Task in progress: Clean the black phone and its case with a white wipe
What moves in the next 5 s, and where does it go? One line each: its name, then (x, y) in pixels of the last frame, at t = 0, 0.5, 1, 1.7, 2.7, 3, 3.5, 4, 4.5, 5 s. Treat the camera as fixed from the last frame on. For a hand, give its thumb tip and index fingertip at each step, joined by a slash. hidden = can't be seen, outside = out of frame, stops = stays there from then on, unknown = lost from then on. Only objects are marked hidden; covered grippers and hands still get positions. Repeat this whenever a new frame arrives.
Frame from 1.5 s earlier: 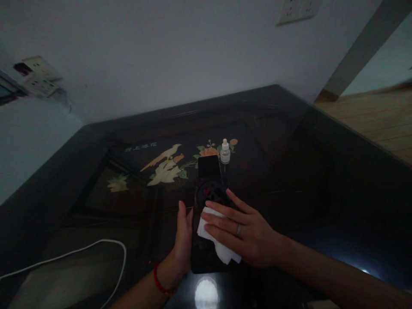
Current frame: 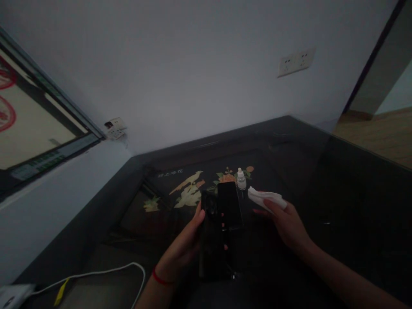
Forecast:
black phone case: (212, 235) (202, 208) (196, 206) stops
dark smartphone: (229, 203) (229, 203) (229, 203) (225, 209) (222, 233) (228, 238) (234, 240) (232, 237) (232, 234) (233, 227)
white wipe: (265, 199) (263, 201) (263, 200) (242, 199) (259, 189) (241, 204) (235, 212) (229, 230) (232, 211) (225, 262)
left hand: (205, 210)/(213, 204) (212, 194)/(198, 179) (219, 196)/(212, 181) (217, 195)/(217, 191) (211, 209)/(229, 211) (216, 212)/(232, 206) (218, 214)/(230, 206) (218, 214)/(232, 208) (216, 212)/(230, 206) (215, 210)/(230, 203)
right hand: (263, 197)/(258, 194) (258, 201)/(256, 197) (258, 202)/(257, 197) (237, 198)/(237, 196) (251, 189)/(250, 187) (243, 204)/(231, 196) (240, 225)/(224, 213) (237, 228)/(224, 216) (234, 225)/(222, 212) (232, 252)/(219, 243)

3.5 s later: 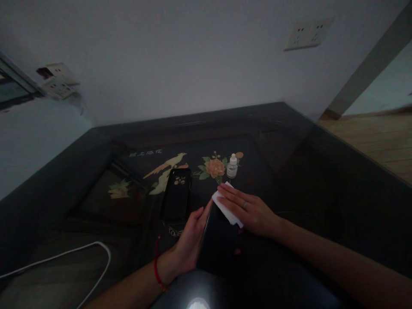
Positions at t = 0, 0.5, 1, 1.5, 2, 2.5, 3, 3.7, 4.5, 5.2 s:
dark smartphone: (220, 236) (219, 233) (219, 229) (221, 221) (218, 221) (214, 220) (210, 218) (208, 217) (214, 223) (217, 226)
white wipe: (226, 207) (218, 230) (223, 207) (212, 268) (217, 231) (222, 234) (223, 268) (230, 232) (234, 199) (227, 210)
left hand: (205, 208)/(218, 198) (205, 209)/(221, 201) (203, 206)/(218, 198) (201, 203)/(219, 195) (198, 201)/(216, 193) (197, 201)/(212, 191) (195, 200)/(213, 192) (196, 200)/(211, 192) (200, 205)/(214, 194) (201, 208)/(208, 194)
right hand: (230, 221)/(213, 209) (228, 227)/(212, 212) (224, 223)/(211, 208) (220, 256)/(204, 245) (222, 243)/(207, 229) (227, 238)/(210, 227) (230, 258)/(213, 250) (236, 231)/(219, 224) (236, 211)/(221, 201) (232, 214)/(216, 203)

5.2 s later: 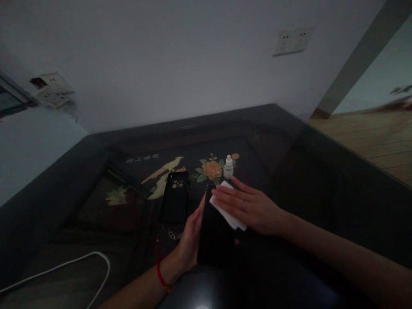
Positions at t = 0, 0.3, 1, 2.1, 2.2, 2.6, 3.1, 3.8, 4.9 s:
dark smartphone: (218, 225) (221, 230) (222, 216) (210, 215) (209, 215) (210, 220) (211, 218) (215, 224) (225, 234)
white wipe: (227, 207) (222, 207) (219, 248) (246, 264) (243, 240) (233, 233) (235, 272) (239, 196) (242, 206)
left hand: (201, 207)/(208, 194) (204, 210)/(216, 198) (199, 200)/(215, 191) (195, 198)/(216, 190) (195, 200)/(212, 191) (197, 202)/(212, 194) (197, 201)/(213, 195) (199, 203)/(215, 193) (203, 206)/(223, 199)
right hand: (232, 211)/(216, 201) (228, 210)/(211, 197) (224, 249)/(203, 239) (239, 266)/(230, 264) (240, 239)/(227, 237) (234, 238)/(216, 233) (236, 259)/(218, 255) (238, 207)/(223, 197) (240, 207)/(224, 197)

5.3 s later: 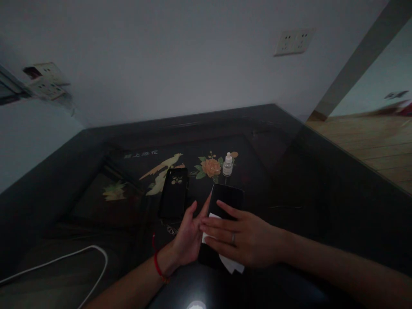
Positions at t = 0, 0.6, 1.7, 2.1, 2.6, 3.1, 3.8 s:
dark smartphone: (221, 223) (219, 223) (210, 217) (207, 221) (209, 224) (211, 228) (212, 223)
white wipe: (221, 245) (224, 205) (237, 181) (223, 226) (235, 181) (219, 202) (210, 224)
left hand: (200, 202)/(219, 196) (198, 199)/(216, 192) (195, 199)/(209, 190) (195, 201)/(210, 195) (203, 199)/(227, 203) (202, 199)/(221, 200) (194, 196)/(221, 199)
right hand: (222, 231)/(207, 227) (226, 213)/(210, 204) (239, 189)/(226, 175) (225, 234)/(210, 210) (235, 190)/(222, 173) (222, 204)/(210, 192) (218, 222)/(200, 211)

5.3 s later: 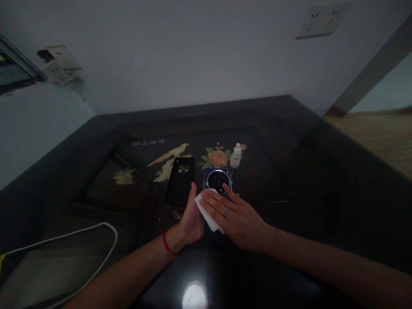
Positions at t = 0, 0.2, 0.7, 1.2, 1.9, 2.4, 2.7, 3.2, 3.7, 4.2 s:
dark smartphone: (218, 203) (214, 202) (213, 201) (213, 202) (212, 200) (212, 200) (212, 199) (213, 198) (213, 196) (214, 201)
white wipe: (209, 211) (208, 223) (244, 196) (215, 243) (211, 220) (215, 241) (214, 213) (197, 204) (209, 244) (260, 210)
left hand: (197, 184)/(228, 191) (194, 182)/(227, 185) (192, 182)/(224, 182) (193, 182)/(226, 183) (192, 182)/(224, 181) (191, 181)/(222, 179) (192, 183)/(223, 183) (191, 186)/(218, 186) (188, 180)/(220, 179) (189, 180)/(224, 179)
right hand: (218, 218)/(199, 203) (215, 233)/(198, 218) (250, 214)/(226, 196) (225, 242)/(206, 234) (222, 231)/(205, 220) (222, 240)/(207, 234) (223, 216)/(206, 208) (204, 211)/(190, 193) (221, 254)/(199, 236) (264, 222)/(250, 204)

